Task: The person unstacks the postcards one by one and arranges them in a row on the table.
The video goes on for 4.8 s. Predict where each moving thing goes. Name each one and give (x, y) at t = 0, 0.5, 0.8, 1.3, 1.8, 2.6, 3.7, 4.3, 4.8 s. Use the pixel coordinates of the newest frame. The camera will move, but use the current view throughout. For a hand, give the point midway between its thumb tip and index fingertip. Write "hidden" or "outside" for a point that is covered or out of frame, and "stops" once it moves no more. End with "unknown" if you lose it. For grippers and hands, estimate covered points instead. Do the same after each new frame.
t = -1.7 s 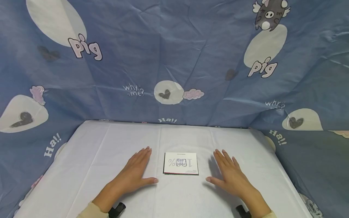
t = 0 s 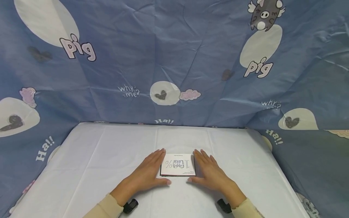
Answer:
white Good Luck postcard: (178, 164) (178, 164) (178, 164) (178, 163) (178, 163) (176, 163) (173, 153) (166, 148) (163, 143)
left hand: (163, 166) (167, 164) (168, 164) (168, 164) (167, 162) (166, 162) (163, 154) (157, 148) (153, 143)

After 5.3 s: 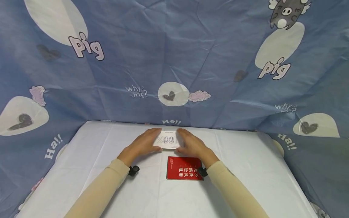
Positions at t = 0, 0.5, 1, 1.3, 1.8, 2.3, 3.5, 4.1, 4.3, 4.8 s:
left hand: (157, 139) (155, 136) (154, 134) (154, 135) (154, 135) (154, 134) (169, 140) (175, 162) (174, 167) (174, 169)

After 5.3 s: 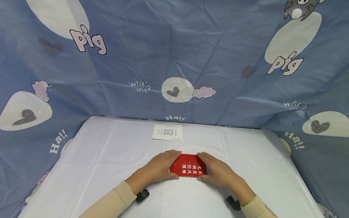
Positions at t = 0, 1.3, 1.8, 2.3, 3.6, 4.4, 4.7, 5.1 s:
red postcard with white characters: (188, 165) (188, 165) (192, 160) (196, 154) (204, 136) stops
left hand: (176, 165) (177, 165) (181, 159) (184, 153) (193, 135) stops
right hand: (194, 166) (195, 166) (198, 161) (202, 154) (210, 137) (207, 136) stops

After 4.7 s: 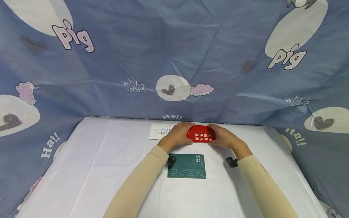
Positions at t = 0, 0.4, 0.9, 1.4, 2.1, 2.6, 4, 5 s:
left hand: (190, 132) (190, 134) (189, 134) (189, 133) (188, 136) (186, 150) unknown
right hand: (205, 134) (204, 134) (205, 135) (204, 135) (199, 138) (193, 155) (193, 167) (195, 165)

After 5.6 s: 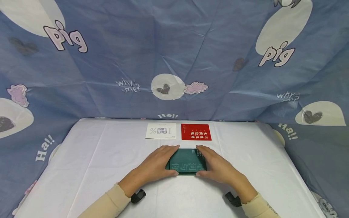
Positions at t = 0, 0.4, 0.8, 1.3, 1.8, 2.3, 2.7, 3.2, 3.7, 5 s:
dark green postcard with fine lettering: (187, 160) (189, 160) (192, 158) (197, 156) (202, 153) (211, 149) (218, 147) (225, 141) (228, 136) (227, 131)
left hand: (175, 159) (176, 159) (181, 158) (185, 156) (192, 154) (199, 149) (204, 148) (212, 143) (216, 137) (216, 132)
right hand: (193, 160) (195, 159) (197, 159) (200, 156) (206, 153) (215, 148) (221, 147) (228, 141) (231, 135) (230, 133)

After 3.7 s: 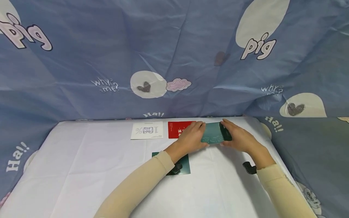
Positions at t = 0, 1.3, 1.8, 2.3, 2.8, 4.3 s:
left hand: (203, 134) (204, 129) (203, 129) (204, 129) (204, 129) (166, 159)
right hand: (218, 132) (217, 129) (218, 130) (219, 130) (219, 129) (178, 161)

